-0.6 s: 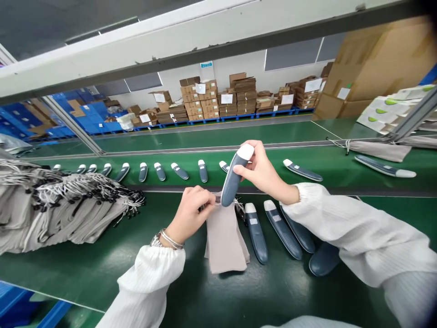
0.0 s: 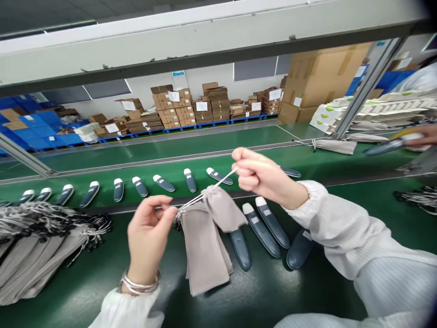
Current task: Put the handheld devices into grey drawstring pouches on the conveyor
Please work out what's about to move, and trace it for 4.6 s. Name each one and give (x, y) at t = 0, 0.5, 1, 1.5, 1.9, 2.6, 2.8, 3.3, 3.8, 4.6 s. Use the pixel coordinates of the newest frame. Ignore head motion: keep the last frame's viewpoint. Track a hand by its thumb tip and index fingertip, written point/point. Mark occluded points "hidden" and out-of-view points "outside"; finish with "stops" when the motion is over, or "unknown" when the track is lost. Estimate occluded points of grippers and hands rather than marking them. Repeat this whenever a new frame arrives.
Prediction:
grey drawstring pouch: (224, 210) (285, 158) stops
grey drawstring pouch: (203, 255) (205, 252) (204, 250) (203, 256) (200, 256) (279, 189) (304, 168) stops
blue handheld device: (164, 183) (164, 183) (164, 183) (164, 183) (164, 183) (164, 183) (205, 179) (191, 186) hidden hidden
grey drawstring pouch: hidden hidden hidden hidden hidden (204, 252) (204, 254) (194, 255) (219, 181) (220, 158)
blue handheld device: (140, 186) (140, 186) (140, 186) (140, 186) (140, 186) (140, 186) (140, 186) (140, 186) (140, 186) (195, 182)
left hand: (175, 207)/(171, 202) (186, 214)/(189, 216) (189, 216)/(191, 223) (191, 221)/(189, 224) (196, 202)/(189, 206) (187, 214)/(190, 218) (188, 217)/(191, 224) (201, 207)/(196, 212) (185, 212)/(187, 205) (197, 212)/(193, 217)
right hand: (236, 163)/(240, 159) (237, 164)/(236, 158) (219, 166)/(216, 160) unknown

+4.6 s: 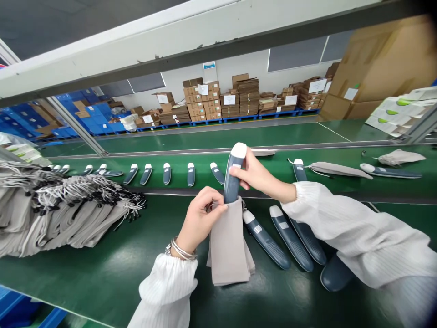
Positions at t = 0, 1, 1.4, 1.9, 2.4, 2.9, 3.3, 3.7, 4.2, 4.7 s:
grey drawstring pouch: (229, 244) (367, 168) stops
blue handheld device: (218, 173) (206, 175) (227, 166) hidden hidden hidden hidden hidden hidden hidden
grey drawstring pouch: hidden (228, 248) (228, 244) (227, 225) (240, 167) stops
blue handheld device: (266, 240) (266, 240) (266, 240) (266, 240) (265, 239) (238, 172) hidden hidden hidden hidden
grey drawstring pouch: hidden hidden hidden hidden (226, 241) (230, 244) (227, 227) (257, 175) (332, 171) (332, 171)
blue handheld device: (291, 238) (291, 238) (291, 238) (291, 238) (291, 238) (291, 238) (291, 238) (291, 238) (247, 173) hidden
left hand: (226, 204)/(222, 208) (213, 203)/(215, 205) (219, 205)/(215, 209) (198, 190)/(192, 192) (214, 204)/(214, 209) (221, 210)/(216, 215) (206, 195)/(200, 195) (211, 207)/(213, 203) (215, 206)/(216, 209) (215, 194)/(208, 196)
right hand: (226, 169)/(232, 160) (201, 177)/(205, 170) (222, 168)/(225, 168) (250, 163)/(250, 160) (243, 220)/(242, 208) (242, 160)/(244, 151) (249, 182)/(243, 176) (258, 186)/(250, 174) (252, 159)/(249, 156) (241, 195)/(235, 190)

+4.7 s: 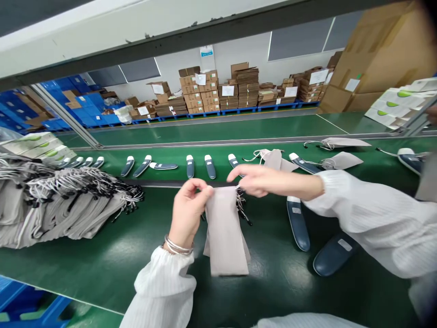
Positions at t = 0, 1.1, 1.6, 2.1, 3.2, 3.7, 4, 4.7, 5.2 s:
grey drawstring pouch: (227, 231) (259, 149) stops
blue handheld device: (234, 163) (222, 162) hidden hidden hidden hidden hidden hidden hidden
grey drawstring pouch: hidden (229, 228) (252, 168) hidden (368, 169) stops
blue handheld device: (210, 167) (210, 167) (210, 167) (221, 164) hidden hidden hidden hidden hidden
grey drawstring pouch: hidden hidden (227, 232) (228, 236) (249, 182) (349, 159) stops
blue handheld device: (164, 166) (164, 166) (164, 166) (164, 166) (164, 166) (217, 164) (230, 154) hidden hidden
grey drawstring pouch: hidden hidden hidden hidden (229, 234) (230, 236) (231, 235) (255, 171) (284, 146)
blue handheld device: (142, 166) (142, 166) (142, 166) (142, 166) (142, 166) (142, 166) (142, 166) (142, 166) (215, 159)
left hand: (212, 185)/(205, 187) (219, 193)/(214, 197) (208, 196)/(209, 189) (211, 202)/(212, 207) (209, 196)/(208, 188) (210, 204)/(211, 204) (217, 200)/(213, 204) (212, 200)/(212, 193) (215, 203)/(216, 207)
right hand: (238, 186)/(232, 181) (214, 162)/(217, 158) (248, 126)/(249, 119) (214, 162)/(220, 158) (262, 133)/(264, 127) (216, 168)/(211, 161) (221, 146)/(227, 136) (231, 132)/(231, 119) (211, 160)/(215, 157)

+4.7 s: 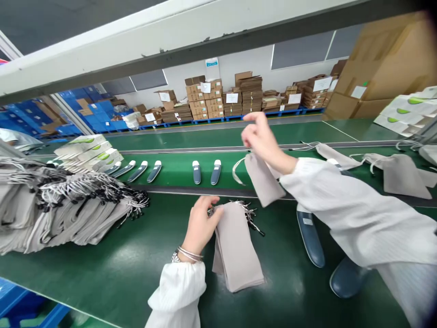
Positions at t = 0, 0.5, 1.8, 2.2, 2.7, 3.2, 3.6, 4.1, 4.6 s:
grey drawstring pouch: (264, 179) (293, 153) (293, 153) (293, 153) (293, 153) (293, 153) (293, 153) hidden hidden
blue handheld device: (216, 172) (222, 166) hidden hidden hidden hidden hidden hidden hidden
grey drawstring pouch: (238, 246) (240, 248) (248, 159) (248, 159) (248, 159) (248, 159) (248, 159) hidden hidden
blue handheld device: (197, 172) (197, 172) (219, 169) hidden hidden hidden hidden hidden hidden
grey drawstring pouch: hidden hidden (239, 250) (248, 262) (268, 161) (268, 161) (268, 161) hidden hidden
blue handheld device: (311, 236) (311, 236) (311, 236) (311, 236) (311, 236) (270, 182) hidden hidden hidden
grey drawstring pouch: hidden hidden hidden hidden (237, 245) (242, 253) (247, 265) (306, 161) (306, 161)
blue handheld device: hidden hidden hidden hidden hidden hidden hidden (367, 224) (319, 188)
left hand: (219, 207)/(220, 201) (223, 211)/(224, 215) (222, 213)/(222, 218) (231, 204)/(225, 208) (223, 207)/(222, 203) (229, 211)/(229, 218) (223, 201)/(216, 205) (223, 214)/(220, 210) (221, 215)/(222, 216)
right hand: (239, 139)/(239, 127) (217, 166)/(221, 163) (214, 166)/(219, 164) (248, 201)/(247, 200) (286, 181)/(284, 167) (274, 167)/(273, 161) (250, 206)/(242, 198) (318, 183)/(314, 172) (306, 171)/(310, 166)

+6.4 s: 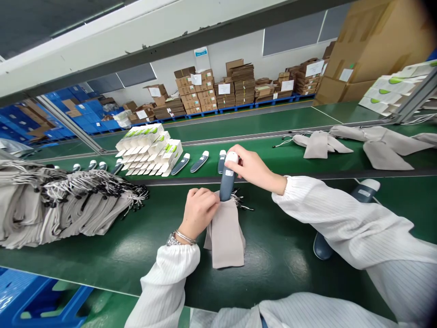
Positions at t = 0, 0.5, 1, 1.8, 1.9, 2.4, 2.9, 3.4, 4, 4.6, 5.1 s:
grey drawstring pouch: (227, 233) (234, 214) (303, 146) (324, 153) (324, 153) hidden hidden hidden hidden hidden hidden
blue handheld device: (365, 191) (365, 191) (365, 191) (273, 152) (243, 172) hidden hidden hidden hidden hidden hidden
grey drawstring pouch: hidden (227, 249) (230, 227) (235, 232) (233, 232) (281, 175) (346, 149) (346, 149) hidden hidden hidden
blue handheld device: (324, 245) (324, 245) (324, 245) (324, 245) (324, 245) (324, 245) (330, 230) (250, 179) hidden hidden hidden
grey drawstring pouch: hidden hidden hidden hidden hidden (227, 225) (227, 225) (233, 233) (291, 160) (385, 136) (385, 136)
blue handheld device: (199, 161) (199, 161) (199, 161) (199, 161) (199, 161) (199, 161) (199, 161) (199, 161) (199, 161) (274, 151) (239, 164)
left hand: (217, 201)/(218, 207) (202, 180)/(199, 183) (214, 198)/(213, 197) (234, 205)/(228, 209) (233, 200)/(227, 205) (211, 193)/(211, 189) (210, 196)/(209, 199) (234, 202)/(231, 208) (214, 198)/(214, 195) (213, 201)/(212, 203) (223, 199)/(223, 204)
right hand: (226, 163)/(229, 160) (239, 171)/(241, 168) (329, 152)/(323, 138) (270, 152)/(273, 151) (239, 178)/(241, 171) (312, 123)/(317, 115) (320, 210)/(325, 209) (249, 171)/(245, 164) (318, 117)/(324, 109) (267, 150)/(273, 148) (232, 158)/(242, 152)

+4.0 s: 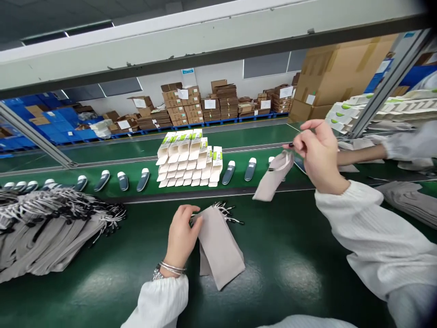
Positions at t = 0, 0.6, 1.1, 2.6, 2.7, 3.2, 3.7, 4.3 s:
grey drawstring pouch: (274, 177) (347, 159) (347, 159) (347, 159) (347, 159) (347, 159) hidden hidden
blue handheld device: (251, 169) (258, 166) (226, 179) hidden hidden hidden hidden hidden
grey drawstring pouch: (221, 246) (223, 248) (229, 252) hidden (319, 160) (319, 160) hidden hidden
blue handheld device: (229, 172) (229, 172) hidden (284, 152) (268, 161) hidden hidden hidden
grey drawstring pouch: hidden hidden hidden (226, 250) (229, 250) (234, 241) hidden hidden
grey drawstring pouch: hidden hidden hidden hidden hidden hidden (230, 244) (207, 267)
left hand: (201, 217)/(201, 212) (200, 219)/(199, 221) (211, 217)/(210, 223) (212, 221)/(209, 227) (222, 221)/(218, 228) (192, 209)/(188, 212) (224, 238)/(226, 236) (196, 263)/(202, 260)
right hand: (293, 138)/(297, 131) (252, 164)/(257, 162) (219, 175)/(228, 168) (280, 148)/(288, 140) (268, 154)/(275, 140) (271, 195)/(273, 195) (310, 114)/(310, 106) (204, 238)/(197, 222)

